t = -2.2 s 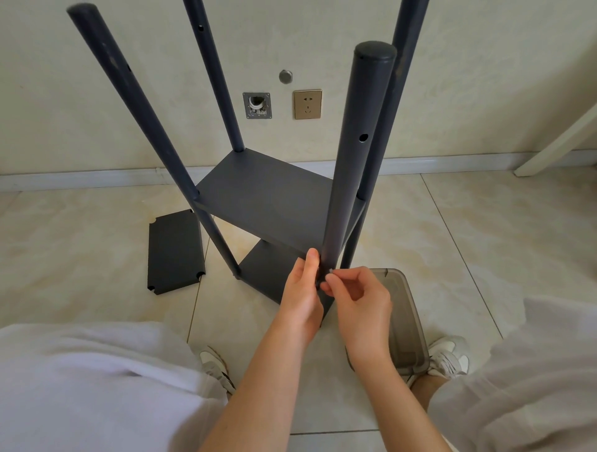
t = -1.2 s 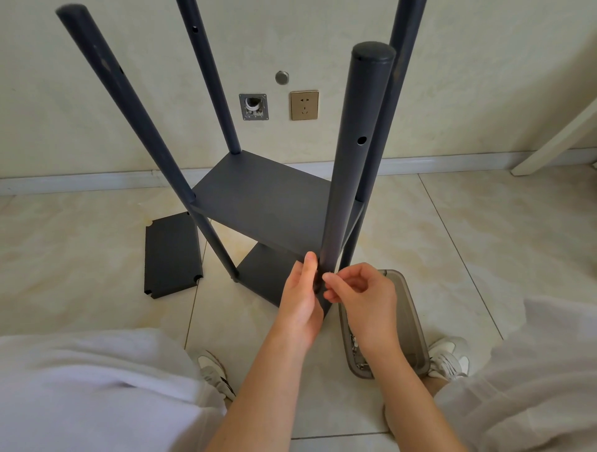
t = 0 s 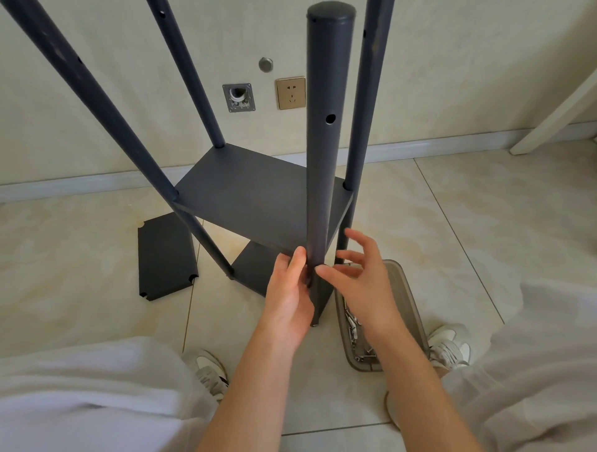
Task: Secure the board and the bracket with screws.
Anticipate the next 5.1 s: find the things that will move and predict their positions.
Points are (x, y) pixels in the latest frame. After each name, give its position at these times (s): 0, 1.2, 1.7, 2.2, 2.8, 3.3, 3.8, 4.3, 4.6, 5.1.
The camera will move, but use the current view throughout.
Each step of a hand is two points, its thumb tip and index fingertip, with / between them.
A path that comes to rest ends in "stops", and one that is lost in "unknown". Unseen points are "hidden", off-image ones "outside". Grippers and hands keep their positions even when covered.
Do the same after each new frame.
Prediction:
dark four-legged shelf rack: (262, 199) (265, 198) (264, 198) (268, 200) (274, 199) (275, 198) (269, 195) (267, 192) (268, 190) (269, 183)
left hand: (302, 250)/(312, 253) (325, 267)/(314, 244) (325, 268)/(310, 244) (325, 265)/(309, 247) (326, 264)/(313, 235) (326, 265)/(315, 234) (325, 267)/(308, 241) (331, 265)/(325, 222) (333, 261)/(334, 220) (339, 245)/(342, 227)
right hand: (316, 265)/(339, 230) (330, 226)/(330, 232) (332, 233)/(327, 235) (362, 319)/(358, 322) (362, 322)/(358, 317) (364, 321)/(361, 320) (358, 308)/(359, 310) (355, 277)/(361, 281) (369, 260)/(377, 264) (366, 257)/(373, 263)

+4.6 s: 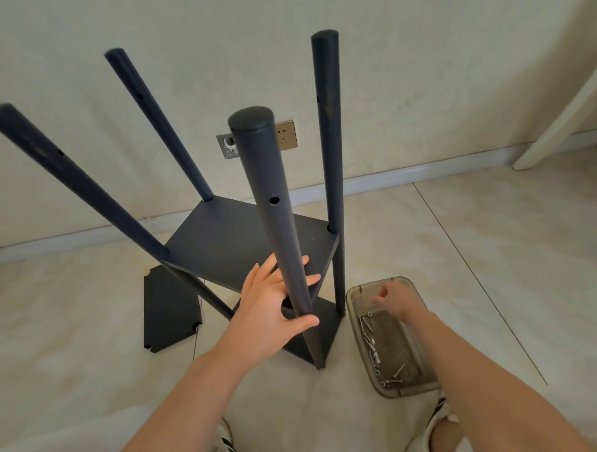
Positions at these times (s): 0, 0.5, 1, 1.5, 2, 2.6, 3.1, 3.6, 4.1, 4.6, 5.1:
dark four-legged shelf rack: (251, 246) (252, 239) (223, 251) (185, 268) (138, 298) (136, 344) (178, 344) (193, 349) (196, 343) (195, 338) (201, 334)
small silver nut: hidden hidden hidden hidden hidden hidden hidden hidden (235, 298) (209, 281) (211, 281)
left hand: (323, 315)/(321, 271) (328, 296)/(329, 278) (306, 268)/(300, 256) (250, 259)/(246, 243) (163, 277)/(159, 260) (133, 329)/(126, 294) (172, 353)/(162, 323) (190, 364)/(187, 339) (194, 360)/(196, 378) (201, 358)/(157, 377) (206, 286)/(189, 265)
right hand: (372, 298)/(380, 302) (368, 295)/(376, 301) (349, 288)/(352, 292) (306, 292)/(304, 294) (270, 283)/(271, 287) (256, 288)/(260, 291) (273, 295)/(276, 295) (278, 306)/(282, 306) (226, 307)/(234, 297) (204, 289)/(207, 280) (208, 285)/(209, 278)

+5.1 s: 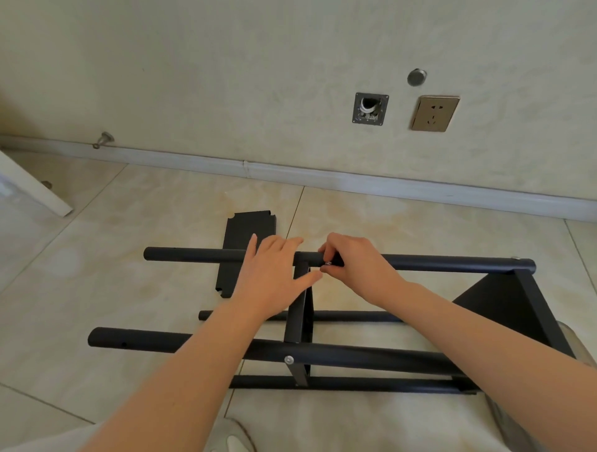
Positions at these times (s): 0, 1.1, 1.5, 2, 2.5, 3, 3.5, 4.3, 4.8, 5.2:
dark four-legged shelf rack: (301, 319) (296, 325) (293, 329) (291, 332) (292, 332) (289, 339) (289, 337) (296, 336) stops
small silver nut: (327, 264) (316, 271) (314, 275) (315, 278) (319, 279) (317, 288) (314, 288) (320, 287) (323, 275) (315, 310)
left hand: (321, 267)/(302, 234) (302, 274)/(260, 249) (301, 277)/(293, 295) (293, 278)/(290, 298) (311, 304)/(294, 278) (309, 369)/(285, 287) (299, 286)/(286, 298) (305, 273)/(292, 284) (297, 389)/(293, 312) (301, 378)/(301, 315)
right hand: (322, 266)/(328, 260) (312, 270)/(318, 266) (311, 275)/(317, 270) (310, 276)/(317, 272) (312, 285)/(319, 277) (311, 296)/(316, 292) (310, 296)/(314, 290) (312, 292)/(318, 288) (317, 279)/(319, 280) (311, 316)/(312, 308)

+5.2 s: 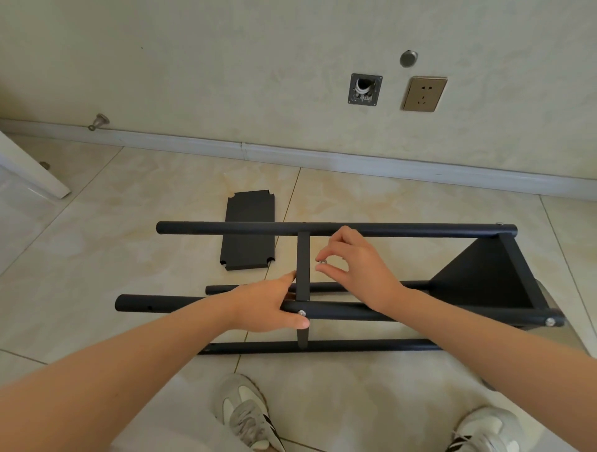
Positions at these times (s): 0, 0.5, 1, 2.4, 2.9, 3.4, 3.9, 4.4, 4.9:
silver screw: (302, 313) (299, 330) stops
small silver nut: (321, 263) (319, 282) hidden hidden hidden hidden hidden hidden hidden
left hand: (310, 321)/(307, 272) (310, 335)/(320, 275) (310, 335)/(318, 270) (310, 326)/(307, 271) stops
right hand: (318, 268)/(318, 261) (316, 285)/(313, 286) (317, 305)/(309, 306) (309, 315)/(299, 315) (303, 310)/(298, 313) (303, 311)/(298, 314) (302, 314)/(299, 321) stops

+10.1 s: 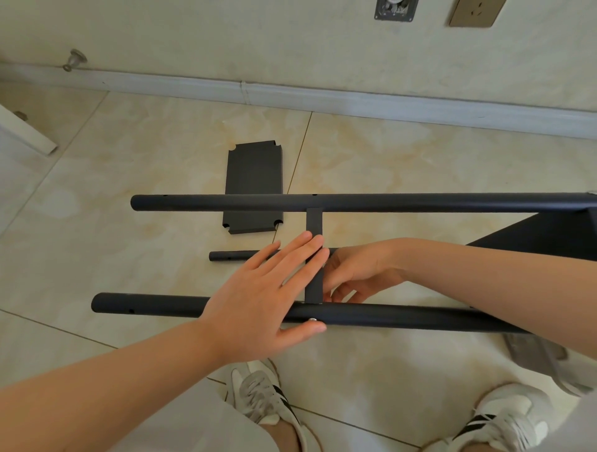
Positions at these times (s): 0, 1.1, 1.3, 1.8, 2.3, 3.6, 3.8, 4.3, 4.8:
dark four-legged shelf rack: (315, 260) (315, 260) (315, 260) (315, 260) (316, 259) (315, 259) (315, 259) (316, 263) (319, 273)
right hand: (313, 297)/(309, 304) (317, 294)/(319, 305) (315, 290)/(315, 302) (321, 299)/(313, 306) (318, 293)/(320, 306) (317, 295)/(311, 304) (317, 294)/(310, 300) (321, 287)/(322, 307) (350, 313)/(333, 298)

